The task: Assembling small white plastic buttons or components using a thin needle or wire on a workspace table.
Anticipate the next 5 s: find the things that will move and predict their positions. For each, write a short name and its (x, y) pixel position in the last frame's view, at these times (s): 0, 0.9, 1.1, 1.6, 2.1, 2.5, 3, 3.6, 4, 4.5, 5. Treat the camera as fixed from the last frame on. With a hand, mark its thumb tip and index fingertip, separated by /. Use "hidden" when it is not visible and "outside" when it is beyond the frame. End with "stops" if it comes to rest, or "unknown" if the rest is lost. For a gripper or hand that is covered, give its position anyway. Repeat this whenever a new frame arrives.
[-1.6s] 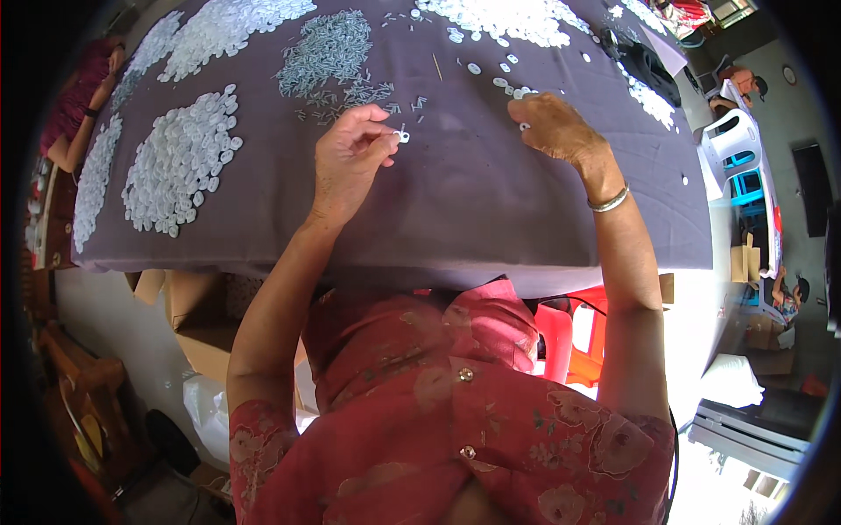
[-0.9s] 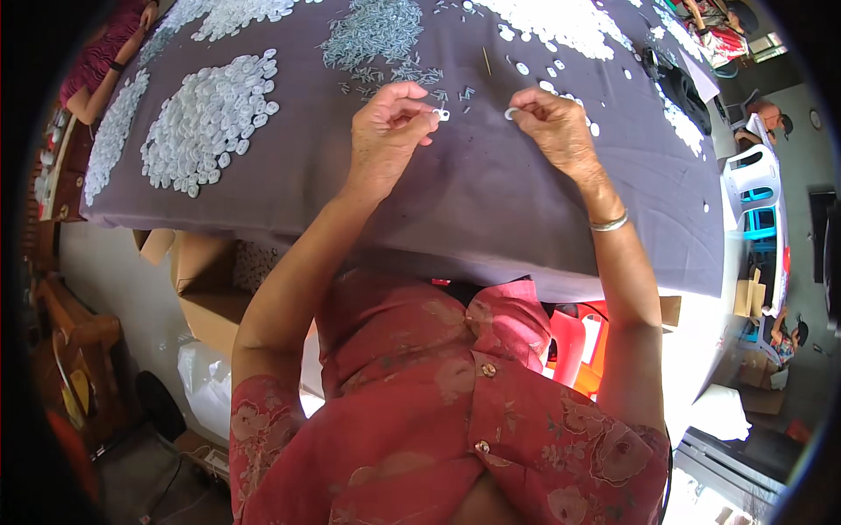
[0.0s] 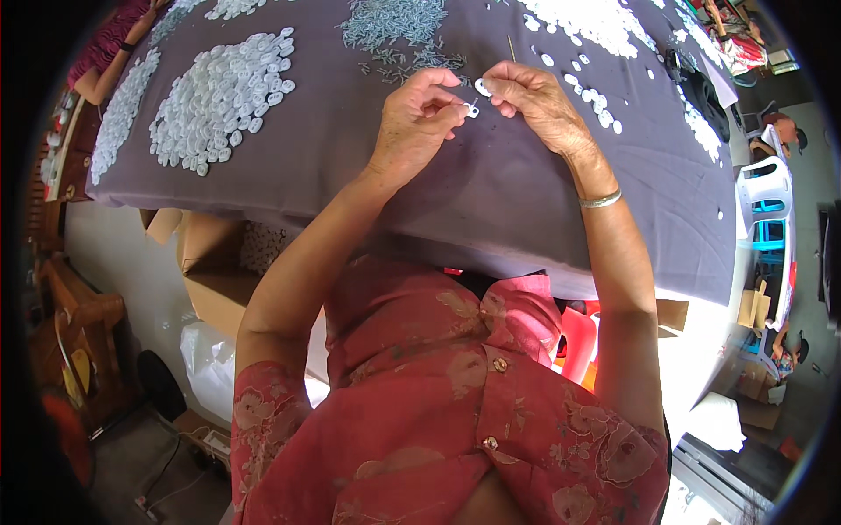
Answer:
white oval plastic piece: (482, 87) (480, 98) (480, 99) (480, 98) (480, 98) (479, 98) (470, 106) (470, 98) (471, 102) (474, 110) (472, 117)

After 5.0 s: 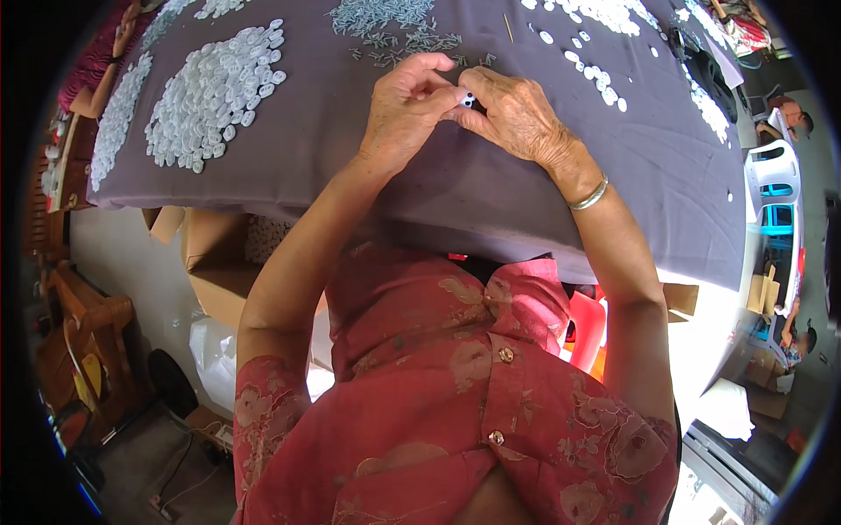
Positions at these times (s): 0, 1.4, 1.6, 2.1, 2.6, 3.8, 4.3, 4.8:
white oval plastic piece with pin: (467, 101) (470, 113) (452, 103) (405, 79) hidden hidden hidden hidden
white oval plastic piece: (469, 97) (472, 112) (453, 101) (404, 76) hidden hidden hidden hidden
left hand: (459, 90)/(453, 66) (467, 103)/(479, 71) (473, 90)/(484, 61) (399, 72)/(397, 65) (210, 66)/(206, 61) (465, 80)/(451, 122) (472, 83)/(453, 124) (474, 94)/(460, 56)
right hand: (455, 112)/(469, 86) (457, 120)/(485, 112) (465, 115)/(477, 100) (485, 90)/(507, 99) (508, 62)/(525, 105) (615, 74)/(614, 75) (571, 75)/(578, 67) (483, 77)/(477, 71)

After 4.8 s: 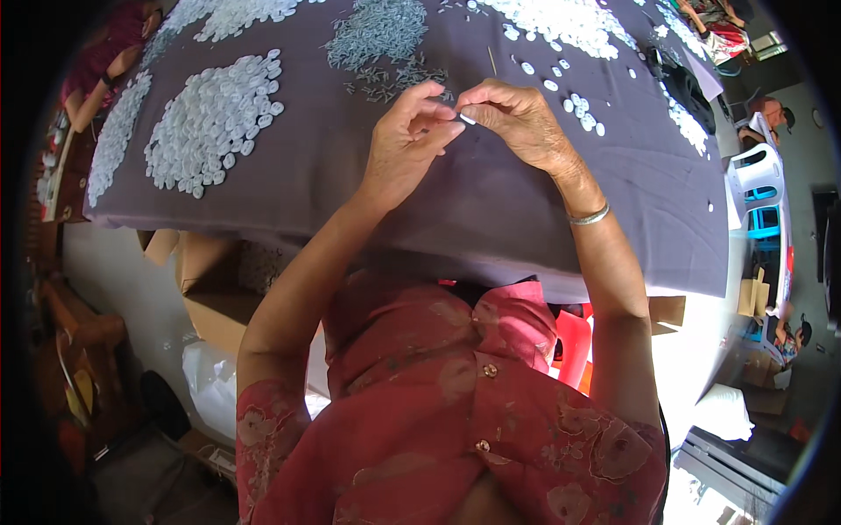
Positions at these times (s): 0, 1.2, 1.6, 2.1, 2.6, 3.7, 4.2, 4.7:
white oval plastic piece: (467, 119) (451, 121) (451, 127) (433, 117) (442, 118) stops
small gray metal pin: hidden hidden hidden (478, 100) (477, 101) (442, 114) stops
left hand: (458, 127)/(445, 91) (443, 124)/(437, 102) (445, 127)/(442, 108) (428, 117)/(421, 95) (435, 119)/(426, 91) stops
right hand: (467, 111)/(461, 105) (464, 120)/(456, 119) (461, 124)/(457, 125) (487, 101)/(487, 99) (483, 104)/(485, 103) (448, 107)/(444, 110) stops

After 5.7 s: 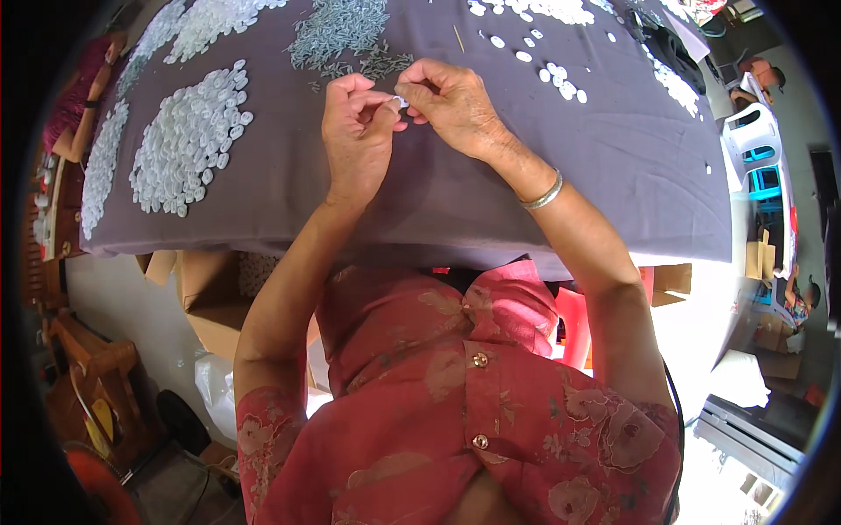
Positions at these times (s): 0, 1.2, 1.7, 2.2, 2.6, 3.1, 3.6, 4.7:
white oval plastic piece: (523, 56) (521, 53) (508, 61) (501, 89) (413, 76) (404, 88) (402, 93) hidden
left hand: (395, 100)/(373, 84) (405, 101)/(382, 83) (402, 100)/(388, 81) (399, 97)/(404, 85) (400, 98)/(405, 86) (402, 98)/(405, 91) (398, 100)/(379, 81) (398, 98)/(376, 82)
right hand: (403, 86)/(405, 92) (526, 54)/(519, 44) (510, 66)/(510, 55) (509, 86)/(505, 77) (426, 80)/(419, 70) (409, 84)/(406, 83) (408, 88)/(409, 87) (450, 42)/(445, 60)

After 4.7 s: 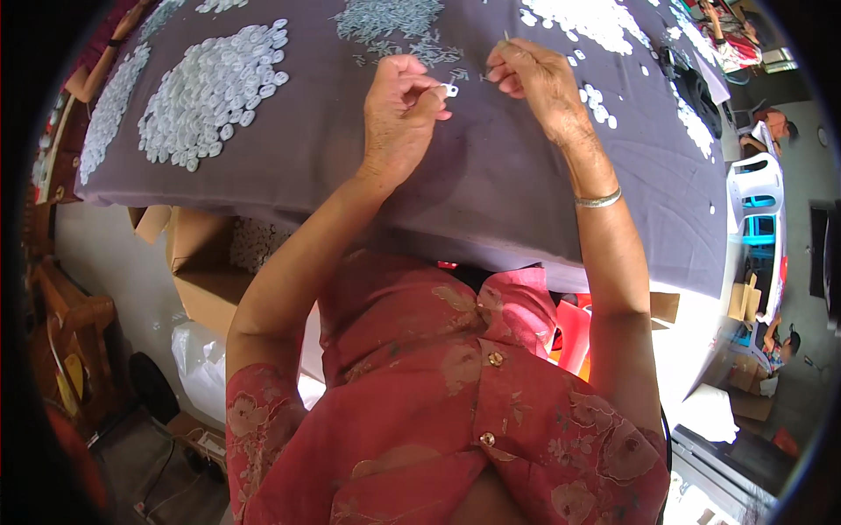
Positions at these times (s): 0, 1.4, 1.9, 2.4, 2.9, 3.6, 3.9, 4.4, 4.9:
white oval plastic piece: (449, 91) (470, 111) (471, 113) hidden hidden (469, 115) stops
small gray metal pin: (451, 81) (473, 102) (473, 104) hidden hidden hidden hidden hidden hidden
white oval plastic piece: hidden (495, 92) (487, 92) (479, 92) (478, 95) (465, 103) (468, 102) (470, 104) (475, 106)
left hand: (443, 89)/(424, 69) (466, 109)/(449, 90) (466, 110)/(449, 91) unknown
right hand: (505, 46)/(493, 62) (502, 93)/(504, 93) unknown

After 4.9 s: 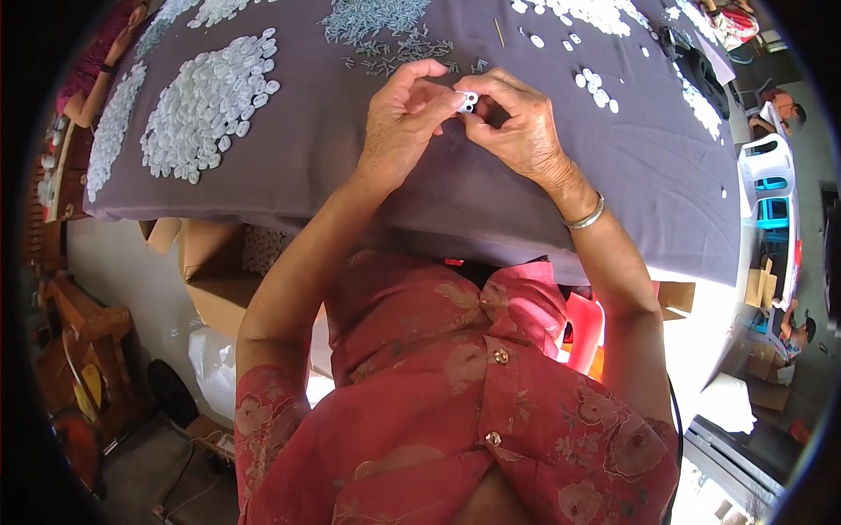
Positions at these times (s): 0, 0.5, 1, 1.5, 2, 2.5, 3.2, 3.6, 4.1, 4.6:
white oval plastic piece: (467, 106) (459, 114) (463, 126) (463, 133) (458, 135) (426, 113) (384, 87) hidden hidden hidden
white oval plastic piece: (468, 98) (461, 105) (464, 123) (465, 130) (459, 134) (427, 111) (385, 84) hidden hidden hidden
left hand: (455, 94)/(446, 72) (456, 103)/(444, 75) (457, 114)/(459, 86) (455, 121)/(464, 85) (454, 126)/(469, 91) (457, 133)/(472, 102) (368, 80)/(375, 77) (200, 62)/(201, 60) (252, 37)/(256, 31) (489, 111)/(489, 111)
right hand: (474, 111)/(463, 86) (457, 121)/(459, 93) (446, 138)/(471, 118) (448, 146)/(476, 130) (446, 148)/(476, 136) (451, 152)/(471, 139) (477, 128)/(510, 127) (487, 101)/(517, 120) (563, 49)/(578, 96) (665, 60)/(656, 90)

